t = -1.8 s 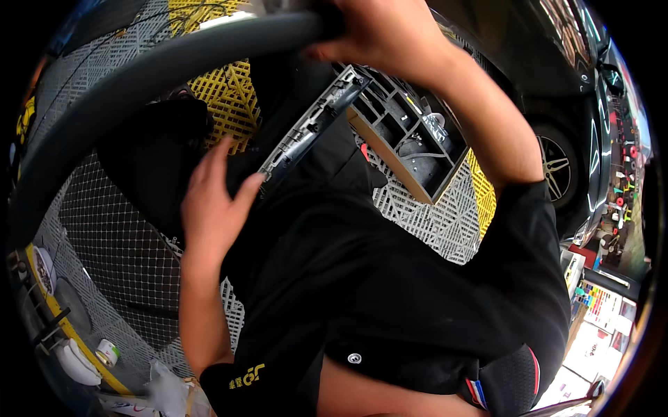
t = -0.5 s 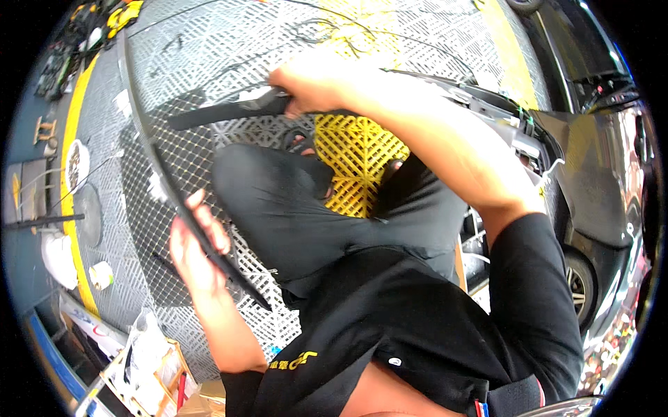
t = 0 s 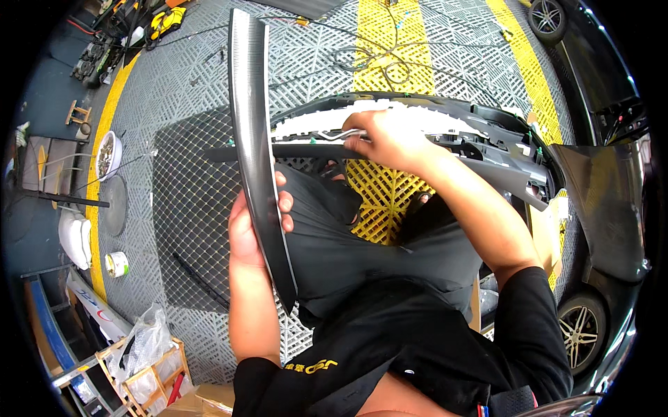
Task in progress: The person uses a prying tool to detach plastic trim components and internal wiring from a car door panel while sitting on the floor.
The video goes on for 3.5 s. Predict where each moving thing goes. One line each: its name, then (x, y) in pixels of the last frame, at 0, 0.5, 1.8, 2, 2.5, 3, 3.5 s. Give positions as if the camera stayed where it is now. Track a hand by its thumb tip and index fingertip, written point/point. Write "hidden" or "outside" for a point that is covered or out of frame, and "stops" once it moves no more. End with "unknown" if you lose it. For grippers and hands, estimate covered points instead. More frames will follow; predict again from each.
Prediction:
large dark car door panel with white backing: (391, 133) (416, 137) stops
carbon-fibre patterned trim strip: (257, 167) (342, 143) (553, 371) (486, 267) (440, 109) (481, 100) (483, 99)
silver plastic trim rail with clips: (272, 167) (320, 133) (433, 384) (409, 295) (386, 132) (441, 118) (444, 120)
metal prying tool: hidden (507, 247) (476, 205) (478, 191) (495, 165) (483, 149) (476, 144)
left hand: (256, 191)/(271, 166) (317, 218)/(313, 168) outside (494, 290)/(312, 65) (418, 112)/(391, 53) (465, 114)/(459, 68) (471, 114)/(471, 65)
right hand: (350, 143)/(352, 129) (605, 242)/(598, 202) (496, 239)/(491, 200) (488, 219)/(485, 199) (505, 192)/(507, 178) (489, 167)/(491, 167) (484, 161)/(483, 165)

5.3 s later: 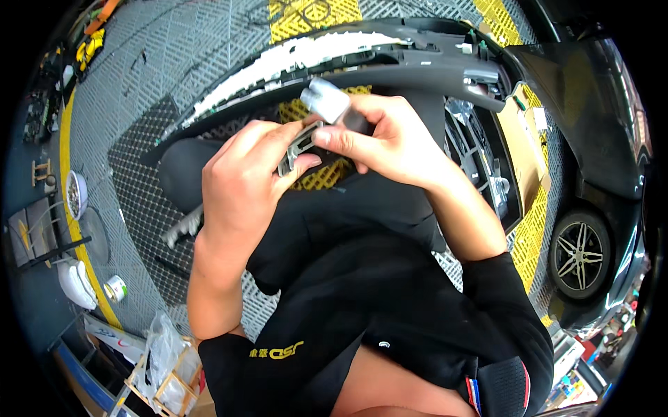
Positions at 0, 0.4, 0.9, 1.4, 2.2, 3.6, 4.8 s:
carbon-fibre patterned trim strip: (301, 154) (218, 173) (183, 175) (199, 176) (251, 212) (256, 228) (246, 216)
silver plastic trim rail with clips: (292, 151) (218, 150) (187, 156) (213, 161) (260, 196) (264, 216) (261, 207)
metal prying tool: (339, 109) (353, 129) (410, 194) (383, 226) (368, 230) (347, 243) (321, 230)
left hand: (310, 162)/(298, 126) (252, 206)/(251, 162) (195, 170)/(222, 150) (213, 174)/(237, 159) (298, 227)/(296, 209) (306, 246)/(311, 231) (269, 222)/(279, 217)
right hand: (320, 143)/(321, 130) (321, 148)/(316, 150) (384, 200)/(377, 194) (419, 228)/(406, 227) (376, 237)/(370, 226) (352, 248)/(367, 240) (323, 238)/(340, 231)

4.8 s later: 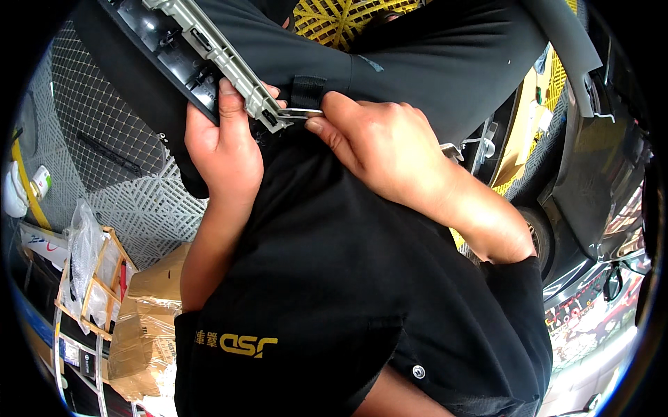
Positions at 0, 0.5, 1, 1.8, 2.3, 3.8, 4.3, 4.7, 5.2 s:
carbon-fibre patterned trim strip: (183, 65) (189, 64) (200, 51) (166, 49) (135, 60) (131, 65) (145, 38) (75, 59) hidden
silver plastic trim rail with clips: (217, 52) (221, 51) (232, 37) (202, 31) (178, 35) (154, 37) outside (115, 32) hidden
metal prying tool: (313, 114) (306, 112) (314, 109) (327, 112) (311, 94) (312, 85) (293, 107) (294, 149) outside
left hand: (224, 81)/(244, 75) (224, 78)/(244, 72) (240, 77)/(254, 59) (182, 78)/(227, 27) (247, 110)/(220, 45) (214, 80)/(190, 37) (61, 139)/(137, 21) (84, 62)/outside unknown
right hand: (315, 129)/(342, 125) (308, 128)/(336, 123) (311, 131)/(340, 123) (313, 157)/(333, 119) (315, 117)/(350, 113) (292, 144)/(320, 95) (302, 138)/(302, 96) (310, 174)/(307, 123) outside

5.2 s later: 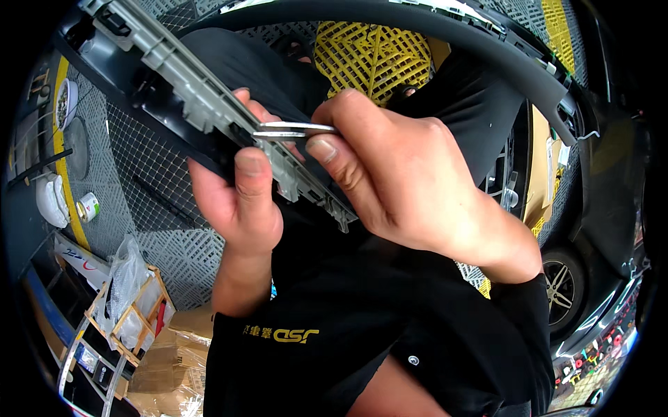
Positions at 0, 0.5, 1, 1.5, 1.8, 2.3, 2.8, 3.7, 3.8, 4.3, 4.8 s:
carbon-fibre patterned trim strip: (183, 125) (190, 124) (191, 125) (218, 118) (237, 73) (146, 77) (178, 64) (163, 44) (132, 43) (127, 8) outside
silver plastic trim rail with clips: (224, 113) (232, 112) (236, 117) (260, 111) (276, 70) (197, 72) (240, 57) (242, 34) (217, 37) (251, 50) (269, 55)
metal prying tool: (311, 129) (316, 131) (317, 137) (327, 133) (332, 122) (338, 138) (324, 54) (337, 66) (335, 89) outside outside
left hand: (243, 159)/(228, 92) (263, 164)/(242, 96) (269, 164)/(244, 103) (298, 165)/(277, 105) (268, 149)/(280, 84) (127, 87)/outside (216, 92)/(230, 2) unknown
right hand: (322, 146)/(335, 131) (328, 145)/(350, 139) (330, 152)/(360, 145) (338, 153)/(371, 150) (338, 138)/(368, 136) (356, 157)/(391, 148) (333, 83)/(376, 93) (351, 98)/(404, 99) (362, 108)/(416, 107) outside/(480, 23) (381, 10)/(459, 30)

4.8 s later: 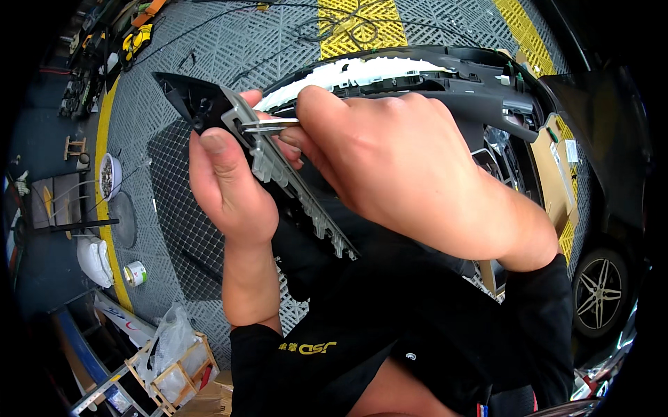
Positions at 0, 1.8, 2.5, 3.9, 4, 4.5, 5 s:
carbon-fibre patterned trim strip: (232, 146) (286, 161) (280, 137) (266, 190) (260, 194) (217, 235) (162, 251)
silver plastic trim rail with clips: (277, 169) (304, 161) (307, 139) (491, 255) (494, 253) (494, 245) (493, 167)
metal prying tool: (284, 124) (321, 157) (348, 180) (495, 251) (497, 252) hidden hidden
left hand: (200, 133)/(247, 96) (251, 114)/(278, 111) (270, 151)/(294, 130) (221, 147)/(248, 131) (216, 150)/(242, 134) (144, 162)/(169, 156) (150, 222)/(157, 231)
right hand: (309, 142)/(340, 134) (315, 194)/(322, 165) (331, 199)/(339, 189) (492, 253)/(488, 256) (495, 252)/(492, 256) (493, 239)/(493, 249) (494, 177)/(497, 173)

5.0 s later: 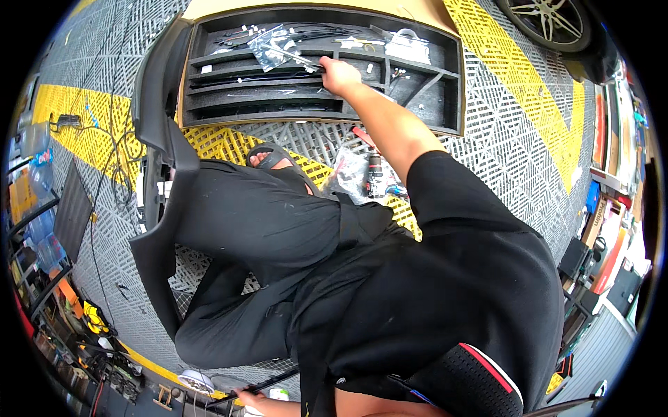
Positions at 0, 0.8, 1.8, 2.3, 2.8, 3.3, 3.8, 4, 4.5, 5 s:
carbon-fibre patterned trim strip: (256, 389) (267, 367) stops
silver plastic trim rail with clips: (313, 68) (322, 62) (487, 73) (189, 340) (182, 316) outside (171, 153) (141, 327) (169, 348) (173, 345)
metal prying tool: hidden hidden hidden (226, 338) (103, 308) hidden (226, 151) (170, 336) (179, 345) (180, 336)
glossy black trim strip with wiring: hidden (281, 72) (197, 37) (170, 373) (186, 369) (189, 376) (165, 367) (161, 374) (194, 413) (193, 371)
left hand: (232, 389)/(240, 386) (273, 359)/(276, 361) (235, 372)/(237, 384) (178, 383)/(163, 374) (181, 378)/(161, 361) (187, 390)/(167, 370) (171, 375)/(160, 361) (172, 385)/(154, 366) outside (200, 360)/(207, 381)
right hand: (325, 74)/(323, 65) (342, 69)/(342, 60) (366, 148)/(362, 117) (232, 346)/(222, 334) (192, 319)/(196, 309) outside (205, 177)/(204, 159) (172, 341)/(167, 324) (178, 354)/(182, 345) (142, 340)/(154, 339)

